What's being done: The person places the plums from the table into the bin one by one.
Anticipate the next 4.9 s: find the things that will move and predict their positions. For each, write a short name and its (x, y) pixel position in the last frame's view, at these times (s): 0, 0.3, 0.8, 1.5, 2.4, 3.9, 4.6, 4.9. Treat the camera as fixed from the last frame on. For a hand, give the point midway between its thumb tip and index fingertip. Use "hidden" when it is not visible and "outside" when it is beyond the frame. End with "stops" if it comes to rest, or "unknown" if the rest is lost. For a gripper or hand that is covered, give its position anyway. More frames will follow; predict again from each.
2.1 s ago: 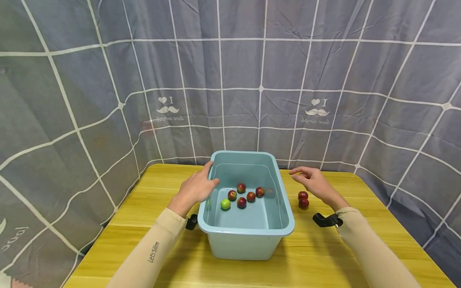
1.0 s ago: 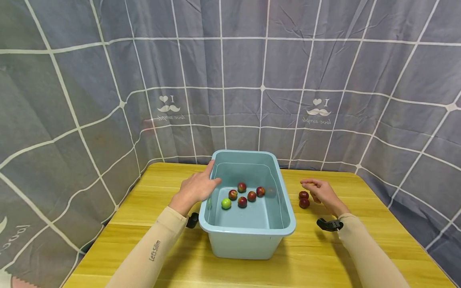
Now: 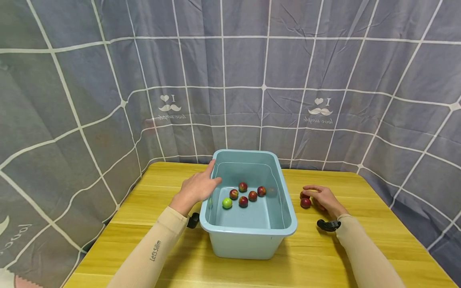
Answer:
dark red plum: (304, 195) (304, 195) (305, 195) (305, 194) (303, 182) (279, 162) (259, 160) (253, 162)
right hand: (302, 190) (300, 192) (300, 194) (302, 192) (299, 181) (274, 160) (253, 162) (246, 165)

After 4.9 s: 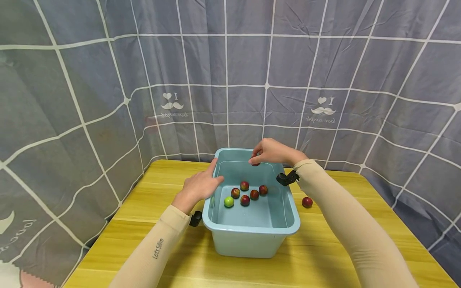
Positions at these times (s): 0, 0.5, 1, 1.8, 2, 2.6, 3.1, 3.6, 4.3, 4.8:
dark red plum: (256, 162) (251, 167) (246, 192) stops
right hand: (248, 164) (244, 170) (244, 171) (253, 173) (258, 172) (277, 170) (288, 171) (299, 176) (307, 183) (309, 190)

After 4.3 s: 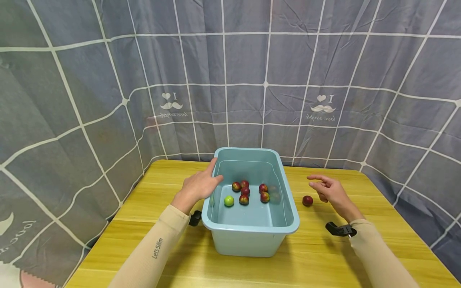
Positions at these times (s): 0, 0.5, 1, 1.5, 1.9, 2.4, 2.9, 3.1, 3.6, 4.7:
dark red plum: (308, 201) (308, 201) (308, 201) (307, 201) (307, 200) (308, 201) (308, 199) (308, 194) (306, 180) (284, 154)
right hand: (307, 181) (309, 189) (310, 196) (307, 197) (306, 199) (307, 200) (307, 198) (307, 194) (304, 180) (281, 155)

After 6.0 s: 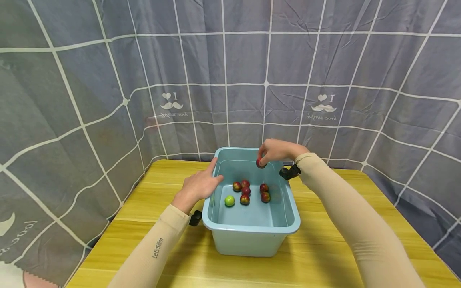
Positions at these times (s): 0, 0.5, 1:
dark red plum: (261, 162) (260, 168) (255, 189)

